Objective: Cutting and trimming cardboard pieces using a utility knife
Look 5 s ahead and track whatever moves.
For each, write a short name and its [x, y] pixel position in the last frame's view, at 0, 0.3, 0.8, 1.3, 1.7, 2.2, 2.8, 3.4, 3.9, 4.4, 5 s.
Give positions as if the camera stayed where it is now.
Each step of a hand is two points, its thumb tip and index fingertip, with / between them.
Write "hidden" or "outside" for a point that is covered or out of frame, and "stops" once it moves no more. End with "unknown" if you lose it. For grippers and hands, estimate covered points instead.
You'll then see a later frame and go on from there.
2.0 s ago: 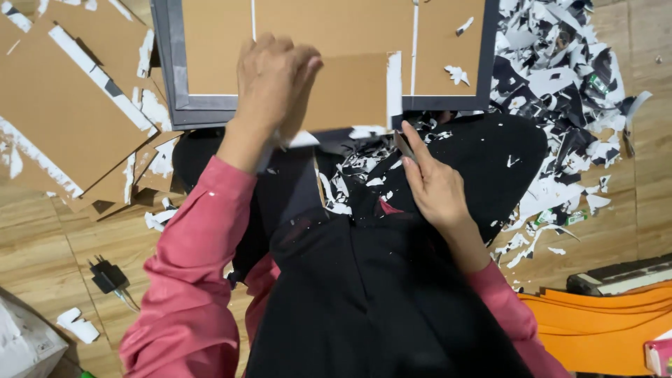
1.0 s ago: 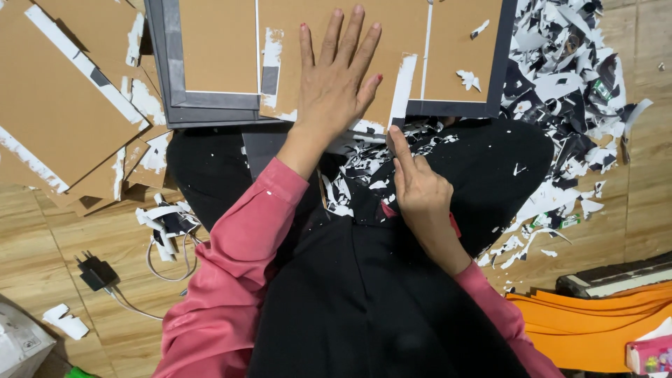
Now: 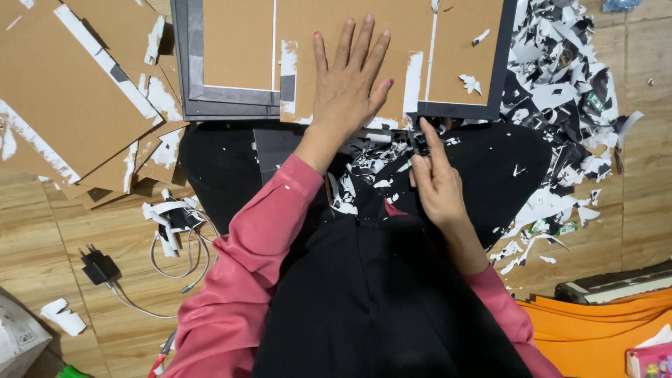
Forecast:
small cardboard piece with torn black and white paper: [350, 86] [350, 87] [355, 89] [356, 89] [362, 103] [367, 77] [366, 75] [365, 74] stops
red utility knife: [428, 170] [431, 169] [507, 148] [422, 185] [436, 172] [425, 186] [422, 180] [419, 177] [420, 175] [430, 171] [425, 173]
left hand: [391, 80]/[387, 30] [393, 81]/[394, 37] [394, 93]/[410, 57] [391, 96]/[397, 48] [356, 113]/[334, 86] [351, 94]/[337, 69] [375, 79]/[367, 31] [375, 80]/[367, 33] [374, 80]/[363, 32] stops
right hand: [418, 158]/[424, 119] [417, 148]/[414, 118] [497, 139]/[511, 101] [409, 173]/[412, 136] [426, 163]/[430, 129] [413, 176]/[417, 138] [407, 164]/[406, 129] [403, 164]/[403, 128] [406, 158]/[404, 124] [415, 150]/[405, 122] [410, 155]/[406, 121]

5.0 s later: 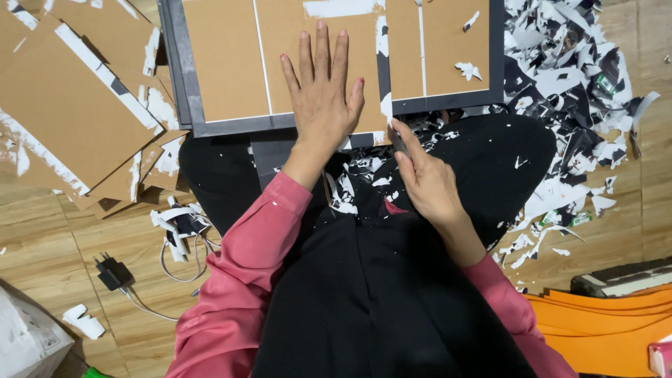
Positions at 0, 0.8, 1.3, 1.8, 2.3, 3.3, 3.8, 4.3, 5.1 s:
small cardboard piece with torn black and white paper: [348, 73] [329, 145] [343, 196] [334, 193] [351, 110] [345, 117] [347, 118] [348, 116] [344, 120]
red utility knife: [417, 171] [446, 196] [463, 210] [428, 224] [427, 190] [519, 101] [453, 165] [433, 163] [441, 157]
left hand: [361, 80]/[343, 31] [245, 157]/[240, 134] [263, 173]/[264, 154] [303, 126]/[308, 120] [369, 37]/[373, 23] [363, 38]/[361, 41] [363, 37]/[363, 41] [363, 36]/[362, 40] [368, 38]/[366, 44]
right hand: [400, 154]/[395, 120] [453, 148]/[441, 120] [452, 191]/[438, 155] [408, 214]/[394, 179] [403, 171]/[402, 136] [531, 68]/[549, 32] [397, 155]/[381, 123] [403, 148]/[385, 117] [391, 147]/[373, 119]

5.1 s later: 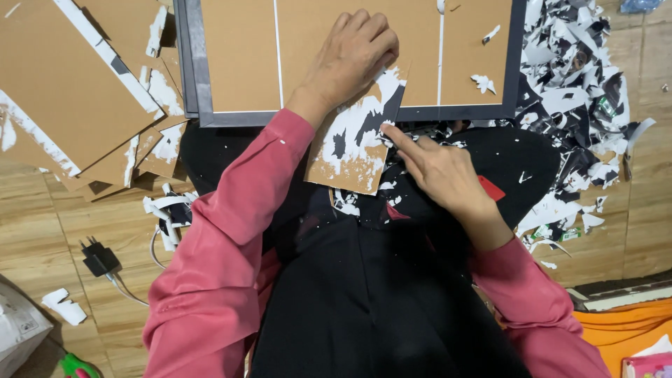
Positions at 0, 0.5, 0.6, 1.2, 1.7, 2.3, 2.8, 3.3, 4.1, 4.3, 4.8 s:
small cardboard piece with torn black and white paper: [357, 124] [357, 122] [357, 122] [356, 124] [357, 123] [356, 122] [356, 122] [356, 123] [357, 123] [360, 130] [372, 154]
red utility knife: [452, 170] [448, 167] [447, 177] [455, 152] [460, 175] [456, 165] [456, 165] [445, 170] [435, 176] [435, 174] [440, 184]
left hand: [390, 44]/[388, 49] [391, 43]/[387, 47] [389, 42]/[387, 47] [388, 44]/[385, 48] [391, 43]/[387, 47] [387, 41]/[386, 48] [391, 42]/[386, 46] [387, 43]/[386, 48] [396, 49]/[378, 43] [404, 48]/[380, 38] [379, 84]/[349, 79]
right hand: [402, 155]/[387, 126] [422, 153]/[420, 110] [407, 165]/[400, 123] [410, 141]/[380, 117] [404, 172]/[387, 136] [402, 166]/[378, 138] [405, 167]/[382, 139] [414, 153]/[412, 112] [409, 147]/[401, 112] [412, 148]/[407, 111] [405, 158]/[402, 120]

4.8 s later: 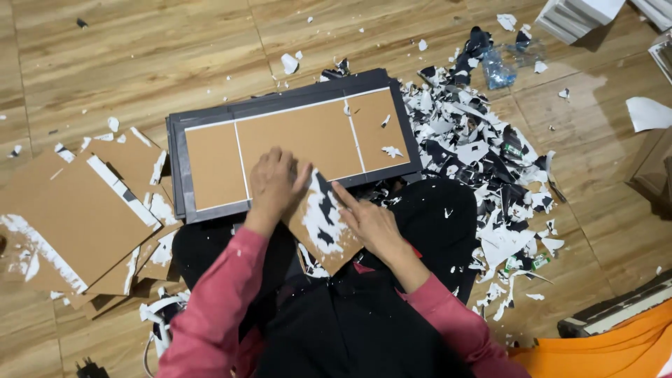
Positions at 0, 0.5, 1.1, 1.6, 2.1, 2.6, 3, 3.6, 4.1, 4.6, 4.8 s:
small cardboard piece with torn black and white paper: [320, 217] [307, 239] [337, 180] [335, 180] [330, 180] stops
red utility knife: [376, 228] [379, 235] [387, 210] [364, 214] [356, 219] [352, 204] [342, 187] [348, 167] [351, 163] stops
left hand: [312, 167]/[291, 169] [267, 211]/[270, 226] [294, 190]/[273, 161] [297, 193]/[289, 175] [296, 194]/[286, 173] [296, 196]/[286, 174] [296, 196]/[286, 175] [306, 177]/[297, 177] [277, 173]/[275, 177] [291, 177]/[288, 185] [273, 173]/[277, 182]
right hand: [342, 213]/[334, 187] [346, 226]/[341, 195] [346, 198]/[343, 163] [325, 207]/[312, 188] [317, 203]/[308, 185] [316, 194]/[302, 174] [316, 174]/[306, 158] [322, 152]/[322, 137] [327, 147]/[326, 137] [332, 148]/[329, 142] [332, 147]/[328, 142]

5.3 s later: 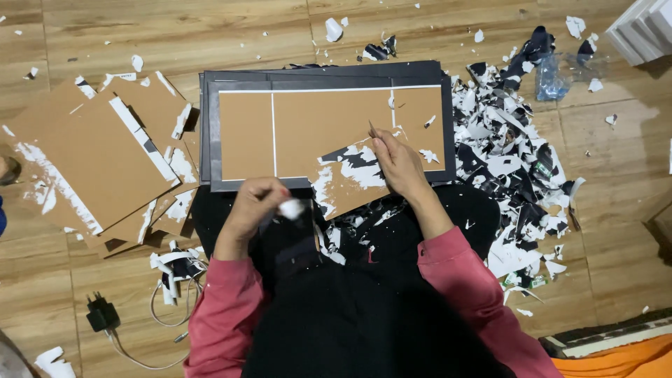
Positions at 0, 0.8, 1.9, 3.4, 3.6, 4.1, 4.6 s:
left hand: [290, 189]/[285, 199] [352, 155]/[344, 129] [334, 158]/[337, 158] [335, 162]/[335, 156] [331, 163]/[332, 161] [332, 161]/[338, 159] [335, 153]/[339, 151]

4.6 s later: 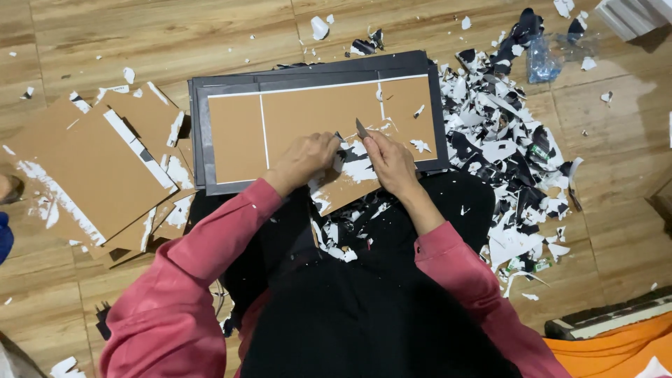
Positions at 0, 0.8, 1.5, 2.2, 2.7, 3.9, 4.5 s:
small cardboard piece with torn black and white paper: [355, 168] [355, 168] [357, 167] [359, 167] [353, 167] [370, 99] [349, 152]
red utility knife: [381, 155] [382, 155] [382, 154] [382, 155] [381, 155] [388, 164] [393, 224]
left hand: [326, 150]/[330, 147] [328, 158]/[325, 156] [325, 149]/[318, 148] [319, 146]/[316, 148] [253, 138]/[256, 141] [325, 132]/[321, 136] [364, 180]/[361, 183]
right hand: [367, 142]/[360, 135] [367, 141]/[360, 134] [368, 140]/[360, 133] [368, 141]/[360, 134] [366, 140]/[359, 136] [373, 137]/[373, 107] [371, 199]/[375, 180]

